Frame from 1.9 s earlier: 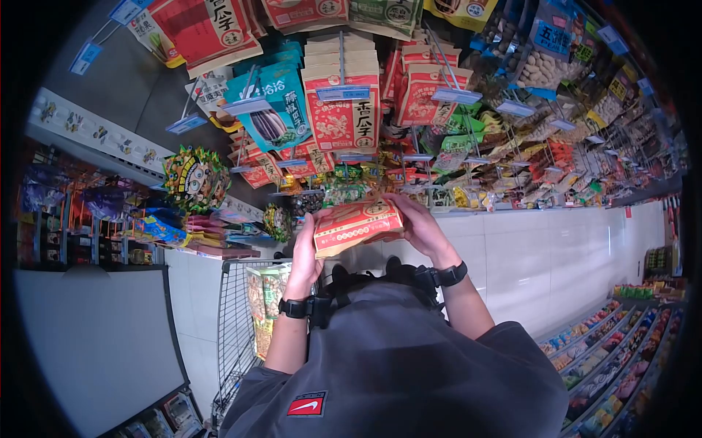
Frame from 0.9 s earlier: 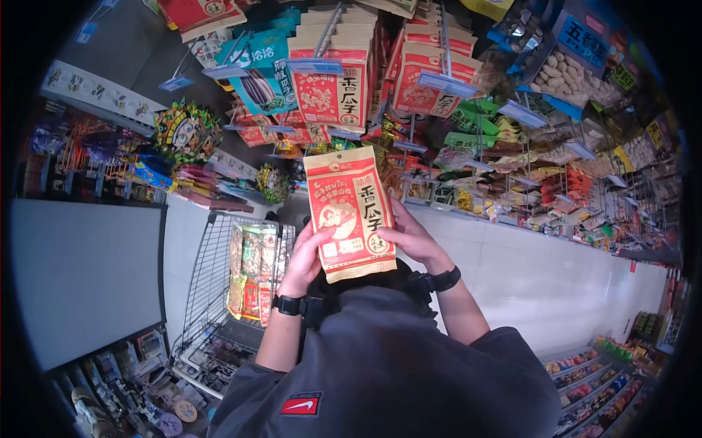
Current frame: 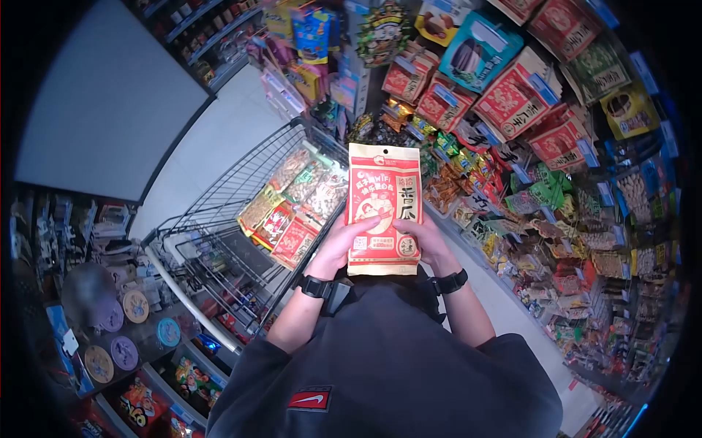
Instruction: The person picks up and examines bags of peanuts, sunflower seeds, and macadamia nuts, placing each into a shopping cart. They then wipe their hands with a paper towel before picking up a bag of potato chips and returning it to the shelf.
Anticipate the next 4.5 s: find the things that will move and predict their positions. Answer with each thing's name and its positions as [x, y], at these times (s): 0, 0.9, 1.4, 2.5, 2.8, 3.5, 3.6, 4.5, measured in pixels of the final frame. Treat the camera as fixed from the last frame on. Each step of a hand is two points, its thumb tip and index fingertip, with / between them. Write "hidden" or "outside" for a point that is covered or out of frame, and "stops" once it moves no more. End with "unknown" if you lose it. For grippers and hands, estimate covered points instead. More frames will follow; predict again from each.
red and tan sunflower seed bag: [384, 209] [214, 219] [258, 227] [270, 218] stops
left hand: [376, 220]/[375, 203] [209, 255]/[208, 246] [246, 239]/[242, 243] [271, 242]/[272, 245] [294, 247]/[297, 244] [434, 210]/[430, 207] [453, 206]/[448, 202] [456, 60]/[449, 52]
right hand: [396, 223]/[393, 205] [227, 206]/[226, 200] [275, 207]/[277, 207] [301, 218]/[302, 216] [319, 217]/[319, 216] [433, 199]/[425, 197] [444, 199]/[435, 197] [482, 85]/[494, 79]

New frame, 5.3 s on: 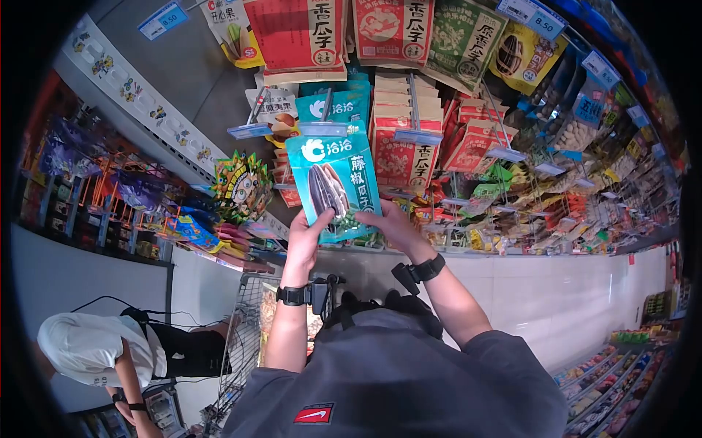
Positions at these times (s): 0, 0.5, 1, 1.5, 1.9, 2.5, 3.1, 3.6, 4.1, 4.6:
teal sunflower seed bag: [335, 184] [351, 218] [359, 224] [363, 224] [373, 238] [365, 236] [372, 226] [359, 225] [364, 230] [373, 258]
right hand: [359, 215]/[353, 206] [372, 250]/[366, 239] [382, 257]/[373, 245] [392, 250]/[383, 244] [393, 251]/[375, 241] [394, 258]/[383, 245] [395, 254]/[388, 245] [389, 261]/[377, 247] [395, 246]/[389, 229] [397, 250]/[393, 235]

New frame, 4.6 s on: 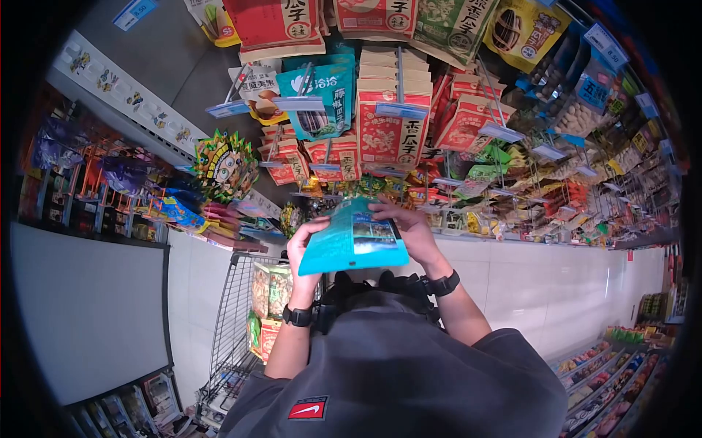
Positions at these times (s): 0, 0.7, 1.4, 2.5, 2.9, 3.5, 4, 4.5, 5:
teal sunflower seed bag: [353, 239] [363, 210] [364, 259] [262, 358] [262, 370] [267, 348] [257, 337] stops
left hand: [333, 236]/[327, 223] [341, 233]/[332, 220] [318, 280]/[344, 274] [269, 399]/[253, 386] [257, 401]/[255, 399] [265, 369]/[265, 370] [259, 361]/[257, 364] [268, 357]/[267, 352] [313, 367]/[315, 363]
right hand: [378, 231]/[374, 214] [396, 226]/[399, 196] [393, 226]/[377, 246] [274, 376]/[268, 364] [256, 360]/[253, 354] [268, 339]/[264, 331] [256, 327]/[257, 321] [276, 327]/[279, 326] [304, 336]/[306, 331]

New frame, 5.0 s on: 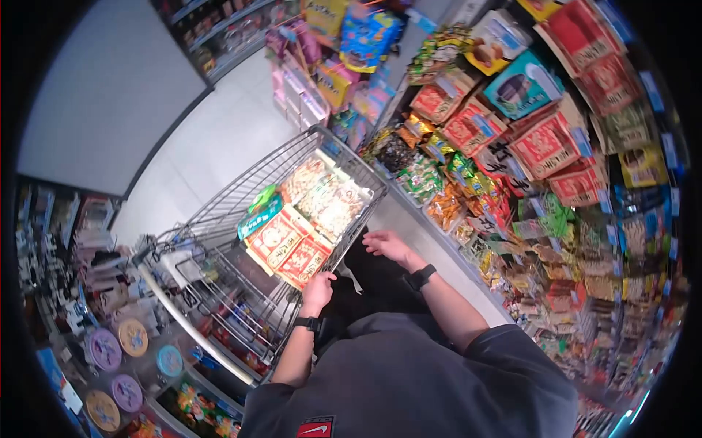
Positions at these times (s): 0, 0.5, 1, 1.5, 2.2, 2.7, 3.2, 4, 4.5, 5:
white and yellow macadamia nut bag: [497, 43] [497, 43] [497, 43] [497, 45] [508, 53] [503, 83] [514, 151] [525, 169] [509, 153] [525, 158]
left hand: [328, 282]/[333, 280] [405, 247]/[401, 236] [488, 150]/[482, 142] [485, 65]/[481, 65] [496, 79]/[496, 79] [489, 109]/[484, 103] [500, 172]/[493, 159] [518, 197]/[503, 166] [496, 159]/[489, 160] [509, 151]/[508, 153]
right hand: [366, 241]/[364, 239] [445, 229]/[439, 227] [500, 157]/[493, 146] [503, 71]/[500, 65] [512, 72]/[510, 67] [518, 115]/[506, 106] [513, 186]/[507, 170] [530, 192]/[520, 180] [525, 187]/[526, 172] [523, 190]/[512, 182]

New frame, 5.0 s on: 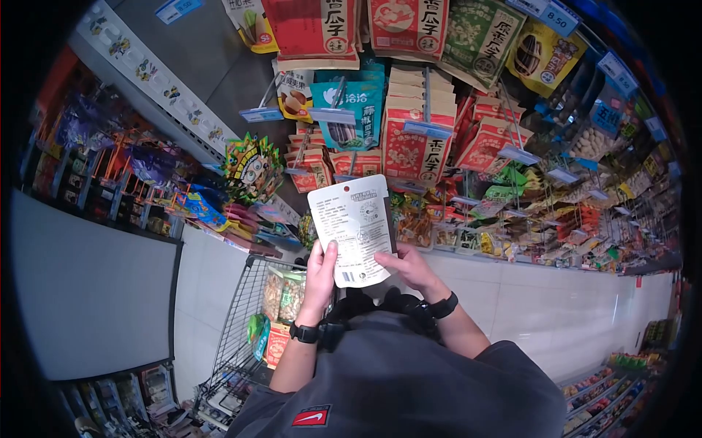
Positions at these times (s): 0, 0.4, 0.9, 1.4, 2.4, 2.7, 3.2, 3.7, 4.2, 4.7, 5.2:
white and yellow macadamia nut bag: [353, 231] [369, 214] [352, 218] [349, 210] [334, 215] [349, 236] [369, 273] [284, 383] [275, 423] [250, 357] [254, 325]
left hand: [329, 243]/[338, 235] [359, 255]/[353, 239] [362, 256]/[350, 230] [330, 244]/[338, 234] [322, 236]/[318, 227] [325, 243]/[335, 240] [332, 295]/[352, 285] [309, 385]/[275, 377] [290, 425]/[284, 417] [243, 357]/[252, 354] [244, 344]/[251, 346]
right hand: [378, 256]/[370, 250] [387, 244]/[380, 237] [376, 257]/[369, 237] [376, 229]/[374, 221] [369, 233]/[384, 208] [384, 235]/[388, 216] [410, 252]/[396, 263] [327, 360]/[318, 356] [293, 385]/[294, 388] [267, 344]/[266, 343] [270, 317]/[270, 315]

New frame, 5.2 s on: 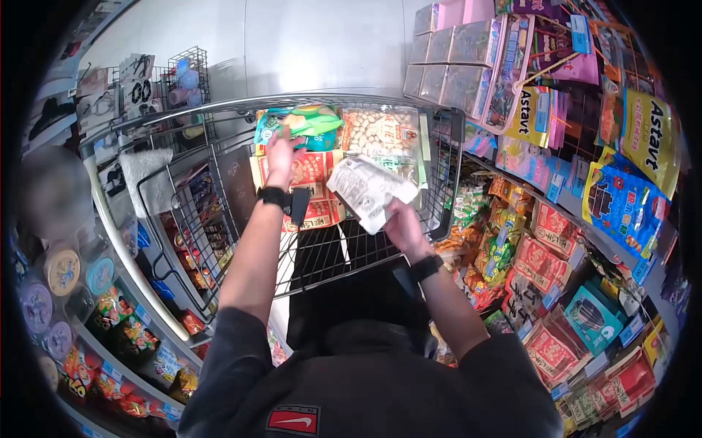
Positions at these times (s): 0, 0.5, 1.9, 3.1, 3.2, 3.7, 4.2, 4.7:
white and yellow macadamia nut bag: [371, 192] [301, 124] hidden hidden hidden hidden hidden hidden
green potato chip bag: [310, 120] [255, 207] [355, 390] [353, 423] [358, 424] [364, 426] [368, 426] [375, 431]
white paper towel: [148, 178] [148, 178] [127, 176] [242, 345] [286, 390] [333, 427] [353, 434] outside
left hand: [284, 126]/[280, 129] [230, 241]/[238, 229] [349, 401]/[351, 396] [364, 430]/[360, 428] [369, 430]/[364, 429] [374, 431]/[370, 430] [377, 432]/[374, 431] [386, 433]/[383, 433]
right hand: [390, 206]/[380, 185] [337, 130]/[334, 127] [144, 216]/[136, 195] [244, 379]/[238, 376] [292, 418]/[282, 414] outside/[333, 436] outside outside

